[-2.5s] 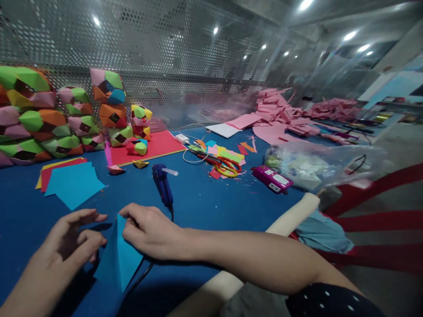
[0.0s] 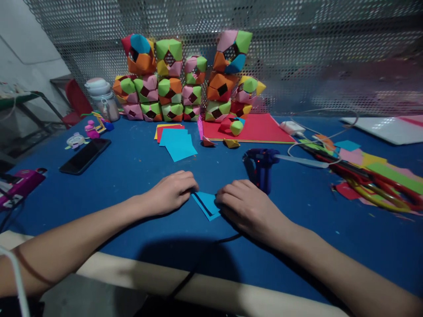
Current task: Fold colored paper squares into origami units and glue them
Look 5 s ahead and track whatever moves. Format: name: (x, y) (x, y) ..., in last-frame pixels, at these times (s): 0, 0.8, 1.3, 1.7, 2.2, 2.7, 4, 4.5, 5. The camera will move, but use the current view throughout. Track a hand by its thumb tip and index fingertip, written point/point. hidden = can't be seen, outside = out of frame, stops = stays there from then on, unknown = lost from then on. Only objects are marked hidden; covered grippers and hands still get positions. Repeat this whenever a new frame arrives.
blue origami paper square: (208, 204) (208, 205) (208, 205) (207, 201) (215, 200) (212, 211) (216, 206) (215, 208) (212, 193)
left hand: (190, 191)/(197, 195) (189, 191)/(197, 197) (189, 191)/(197, 196) (192, 189)/(200, 192) (211, 210)/(212, 215) (215, 209)/(212, 212) (209, 212)/(199, 203) (203, 205)/(206, 202) (200, 187)/(202, 183)
right hand: (223, 203)/(218, 206) (222, 215)/(216, 217) (220, 216)/(220, 219) (220, 215)/(222, 217) (226, 218)/(221, 214) (223, 208)/(216, 204) (253, 200)/(258, 211) (238, 205)/(230, 206) (228, 178)/(227, 170)

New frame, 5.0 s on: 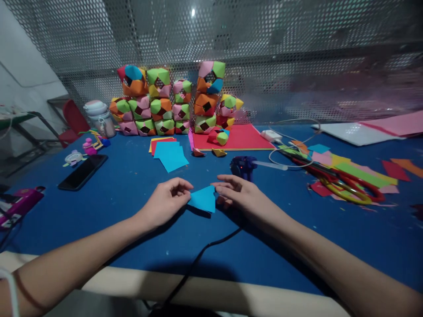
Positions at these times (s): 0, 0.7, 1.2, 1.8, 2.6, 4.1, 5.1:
blue origami paper square: (203, 200) (204, 208) (207, 219) (207, 214) (203, 187) (198, 196) (198, 199)
left hand: (191, 195)/(193, 191) (203, 197)/(204, 203) (207, 205)/(203, 213) (210, 204)/(202, 214) (198, 187)/(199, 189) (195, 191)/(192, 185) (194, 200)/(193, 188)
right hand: (215, 185)/(216, 177) (208, 194)/(209, 201) (209, 192)/(209, 198) (205, 196)/(212, 207) (211, 188)/(212, 197) (208, 196)/(212, 203) (206, 195)/(204, 194)

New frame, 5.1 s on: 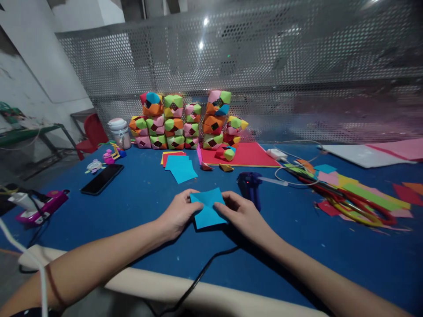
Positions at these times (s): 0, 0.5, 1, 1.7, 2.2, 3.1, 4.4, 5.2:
blue origami paper square: (209, 208) (209, 208) (210, 210) (208, 204) (211, 210) (213, 210) (214, 215) (212, 220)
left hand: (205, 208)/(204, 198) (206, 207)/(204, 198) (207, 208)/(207, 198) (204, 200)/(204, 196) (212, 204)/(210, 199) (208, 204)/(212, 203) (211, 204)/(217, 202) (213, 208)/(207, 217)

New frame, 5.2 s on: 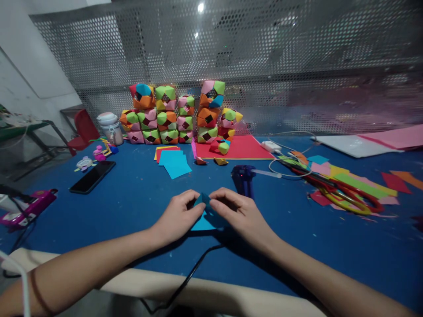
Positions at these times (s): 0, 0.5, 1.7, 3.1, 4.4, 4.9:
blue origami paper square: (204, 216) (204, 216) (206, 218) (204, 213) (201, 225) (204, 216)
left hand: (205, 203)/(198, 213) (203, 200)/(204, 203) (199, 210)/(206, 209) (201, 204)/(206, 207) (200, 215)/(204, 217) (198, 207)/(194, 206)
right hand: (210, 202)/(209, 206) (211, 204)/(207, 206) (214, 208)/(207, 213) (212, 205)/(210, 211) (210, 207)/(206, 214) (212, 205)/(214, 209)

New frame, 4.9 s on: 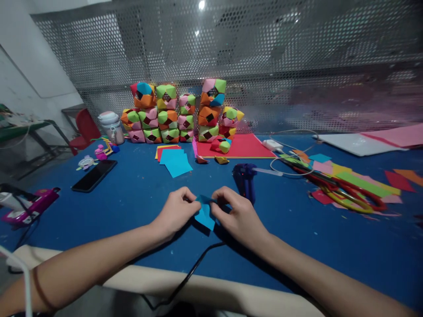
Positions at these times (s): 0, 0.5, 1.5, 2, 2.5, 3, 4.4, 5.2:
blue origami paper square: (205, 214) (205, 214) (206, 217) (207, 227) (204, 212) (201, 205) (200, 203) (203, 205)
left hand: (199, 205)/(195, 205) (199, 204)/(195, 205) (203, 208)/(200, 209) (202, 215)/(203, 215) (198, 204)/(198, 205) (195, 201)/(194, 199) (202, 201)/(196, 201) (202, 203)/(197, 202)
right hand: (213, 203)/(215, 207) (217, 207)/(211, 210) (210, 206)/(205, 204) (209, 210)/(204, 213) (210, 205)/(207, 205) (209, 203)/(214, 207) (206, 206)/(205, 198) (215, 204)/(212, 207)

